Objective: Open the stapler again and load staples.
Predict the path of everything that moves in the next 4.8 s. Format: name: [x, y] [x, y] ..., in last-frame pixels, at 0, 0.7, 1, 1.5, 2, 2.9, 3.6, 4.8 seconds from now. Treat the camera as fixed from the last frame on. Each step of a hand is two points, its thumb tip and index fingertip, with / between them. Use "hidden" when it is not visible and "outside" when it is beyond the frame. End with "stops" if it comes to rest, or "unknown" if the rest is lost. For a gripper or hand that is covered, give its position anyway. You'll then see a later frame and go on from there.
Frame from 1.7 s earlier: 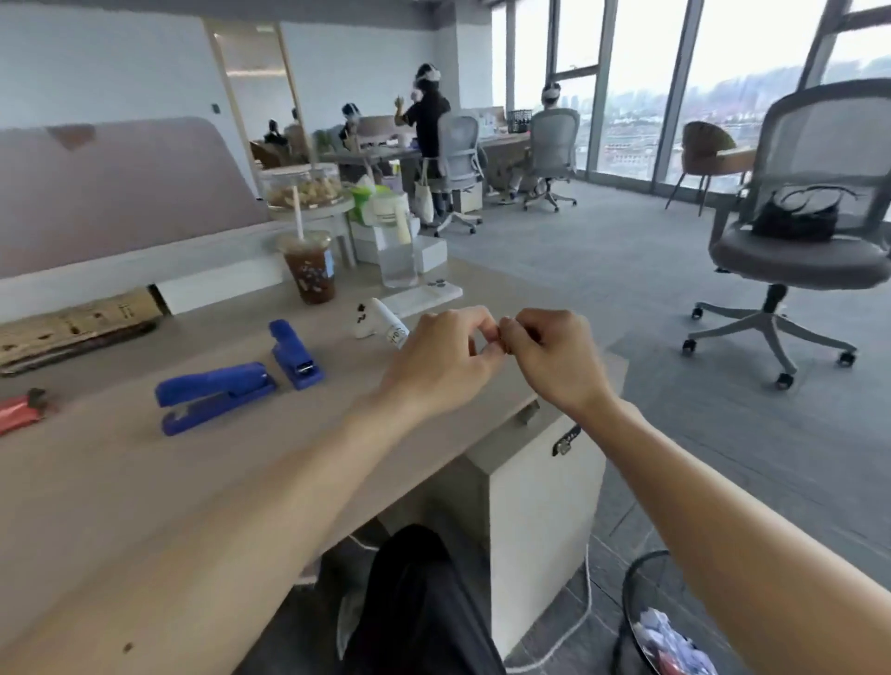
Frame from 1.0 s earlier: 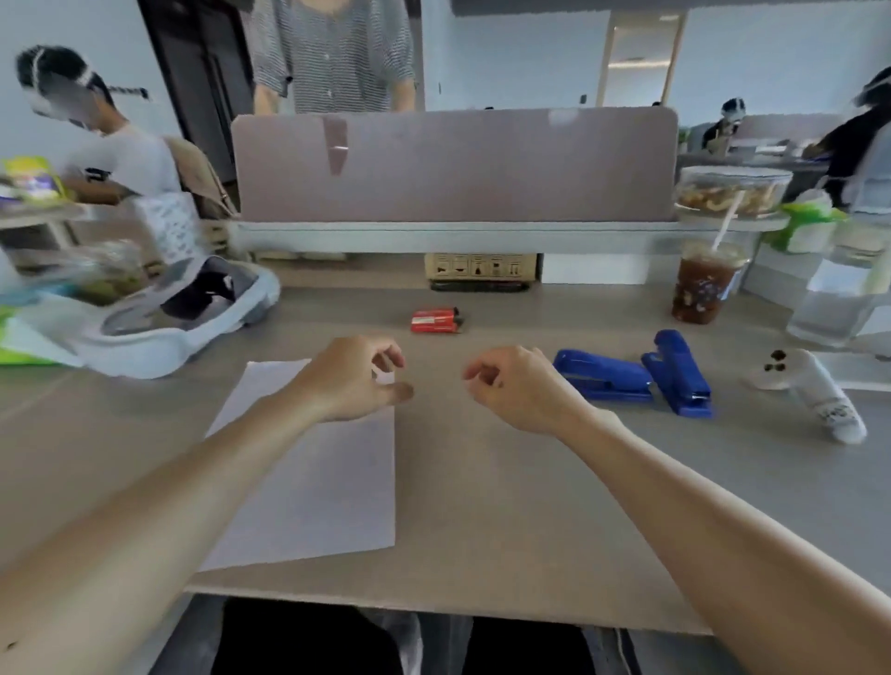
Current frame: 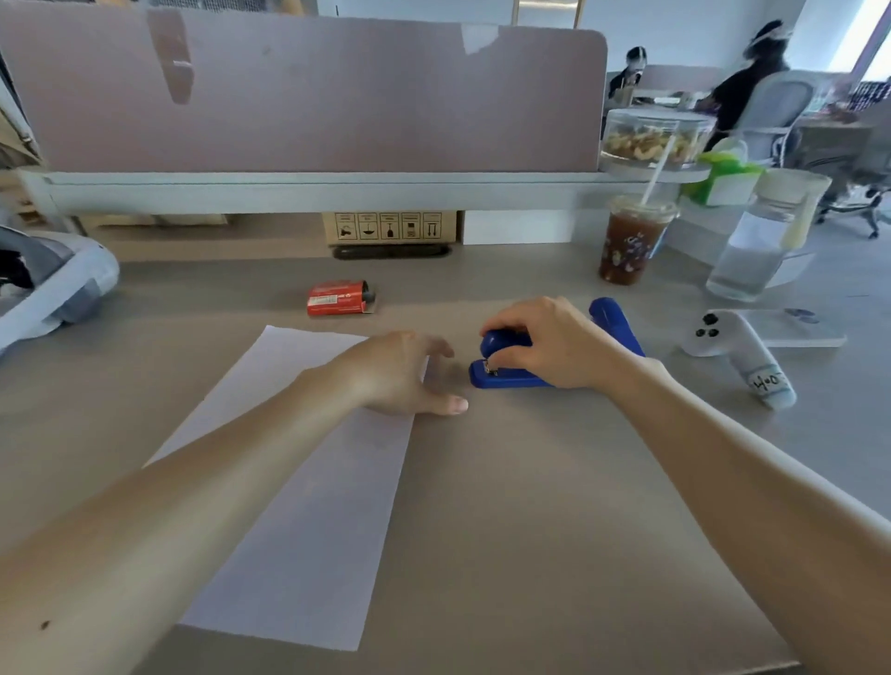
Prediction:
blue stapler: [515, 362] [433, 355] [426, 357] [493, 316] [515, 300] stops
blue stapler: [615, 326] [615, 326] [615, 326] [615, 326] [585, 359] [448, 370] [480, 376] [458, 385]
left hand: [467, 401]/[454, 349] [410, 383]/[400, 363] [411, 379]/[400, 362] [469, 332]/[454, 325] [506, 343]/[468, 310] [413, 392]/[394, 381] [419, 393]/[412, 377] [372, 315]/[358, 282]
right hand: [488, 361]/[481, 346] [401, 336]/[392, 318] [404, 347]/[395, 339] [520, 297]/[513, 283] [555, 344]/[577, 348] [424, 315]/[416, 306] [560, 378]/[559, 368] [386, 292]/[376, 287]

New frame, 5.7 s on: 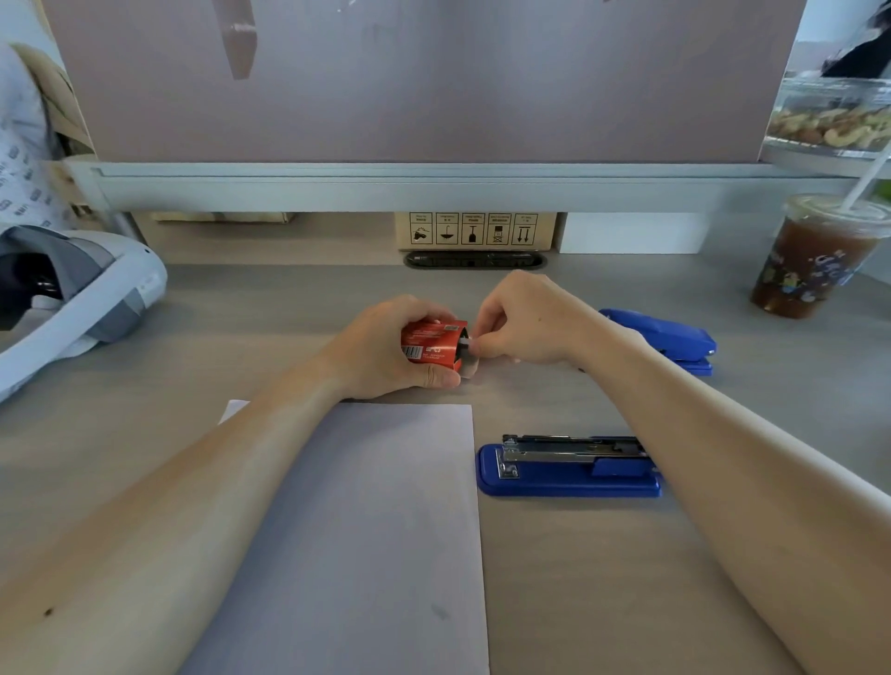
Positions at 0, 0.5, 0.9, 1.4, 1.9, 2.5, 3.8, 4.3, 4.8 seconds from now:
blue stapler: [574, 468] [574, 468] [574, 468] [574, 468] [586, 462] [587, 463] [573, 461] [591, 463] [600, 452]
red staple box: [433, 344] [439, 333] [434, 367] stops
strip of staples: hidden [478, 316] [530, 324] [533, 387] [543, 442] [553, 454] [535, 445] hidden hidden
left hand: [456, 381]/[457, 318] [470, 360]/[465, 298] [521, 332]/[517, 301] [530, 394]/[520, 374] [524, 486]/[514, 433] [520, 483]/[516, 449] [510, 492]/[513, 438] [515, 495]/[509, 459] [517, 495]/[508, 458]
right hand: [471, 343]/[473, 350] [501, 321]/[496, 323] [554, 324]/[549, 322] [552, 387]/[542, 378] [565, 437]/[552, 436] [572, 448]/[565, 451] [574, 471]/[534, 453] [603, 457]/[567, 396] [773, 496]/[749, 465]

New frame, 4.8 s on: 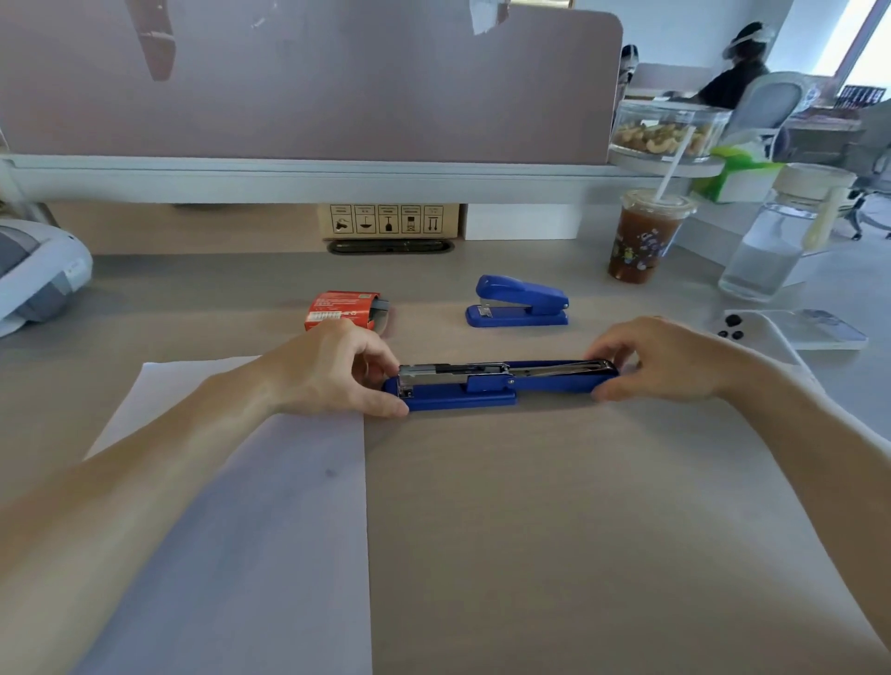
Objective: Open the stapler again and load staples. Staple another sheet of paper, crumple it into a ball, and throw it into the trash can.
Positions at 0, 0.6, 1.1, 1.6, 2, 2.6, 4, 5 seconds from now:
blue stapler: [484, 384] [473, 375] [442, 379] [423, 384] [420, 382] [445, 376] [492, 385] [486, 394]
white sheet of paper: [258, 515] [258, 515] [258, 515] [258, 515] [258, 515] [242, 499] [382, 516] [371, 518]
left hand: [411, 407]/[406, 384] [410, 407]/[404, 380] [412, 404]/[401, 386] [403, 409]/[394, 385] [362, 393]/[374, 343] [322, 388]/[304, 374] [406, 354]/[403, 338] [402, 350]/[396, 350]
right hand: [593, 395]/[581, 378] [501, 300]/[508, 295] [394, 366]/[410, 365] [399, 349]/[413, 369] [400, 348]/[393, 359] [423, 350]/[422, 359] [449, 335]/[455, 357] [453, 350]/[449, 358]

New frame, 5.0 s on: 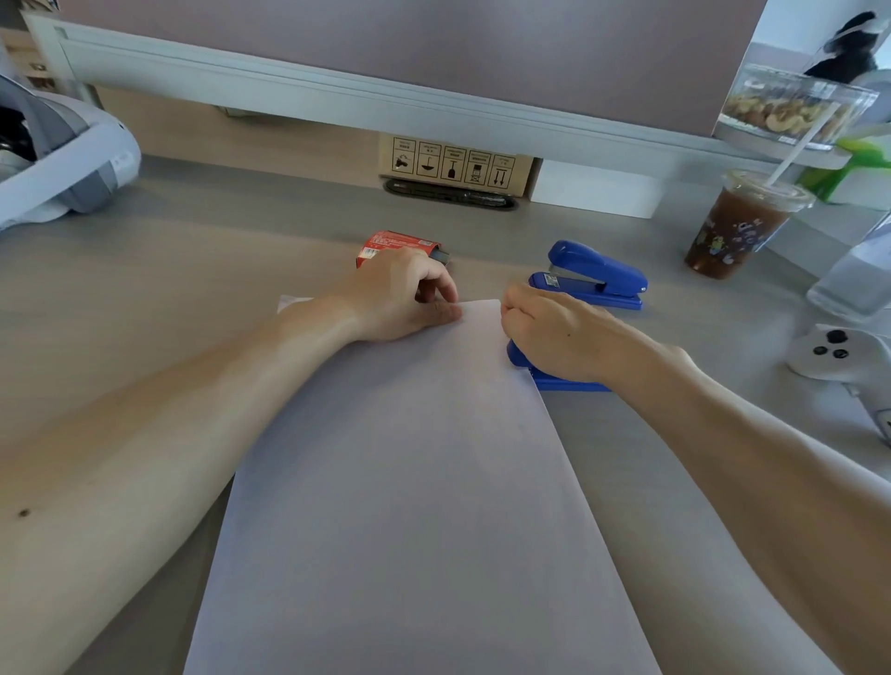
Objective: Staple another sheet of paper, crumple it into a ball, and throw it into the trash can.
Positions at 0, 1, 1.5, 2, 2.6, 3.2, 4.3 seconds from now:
blue stapler: [553, 370] [563, 355] [561, 339] stops
white sheet of paper: [411, 480] [411, 472] [406, 469] [492, 427] [574, 379] [648, 366] [584, 316]
left hand: [461, 308]/[454, 306] [457, 314]/[450, 294] [466, 347]/[443, 308] [484, 267]/[471, 259] [506, 220]/[516, 209] [512, 232]/[507, 249] [470, 203]/[462, 245]
right hand: [519, 317]/[510, 324] [550, 298]/[556, 332] [585, 265]/[581, 302] [563, 259]/[542, 279] [580, 263]/[569, 280] [624, 232]/[614, 206] [642, 229]/[625, 248]

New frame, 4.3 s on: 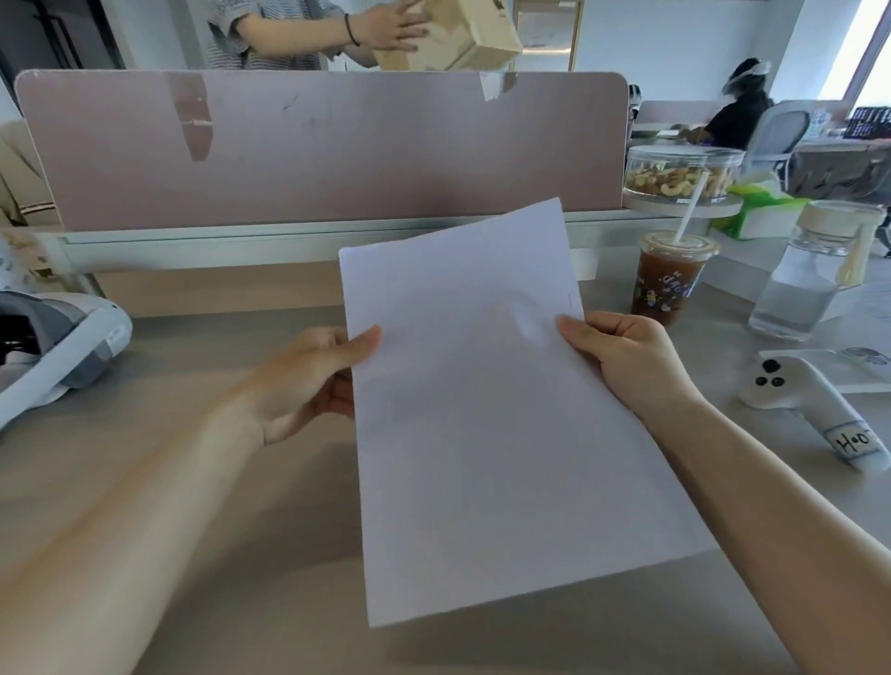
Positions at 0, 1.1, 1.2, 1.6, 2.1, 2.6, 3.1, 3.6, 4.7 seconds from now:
white sheet of paper: [494, 425] [477, 433] [471, 430] [451, 377] [493, 390] [582, 358] [767, 386] outside outside
left hand: [396, 338]/[407, 361] [402, 319]/[396, 370] [433, 373]/[418, 352] [456, 351]/[420, 283] [446, 326]/[447, 314] [608, 479]/[565, 349] [781, 349]/[772, 308] outside outside
right hand: [556, 318]/[546, 336] [578, 345]/[556, 349] [574, 344]/[538, 349] [517, 368]/[472, 362] [539, 310]/[479, 361] [572, 321]/[562, 319] [767, 370]/[721, 320] outside outside

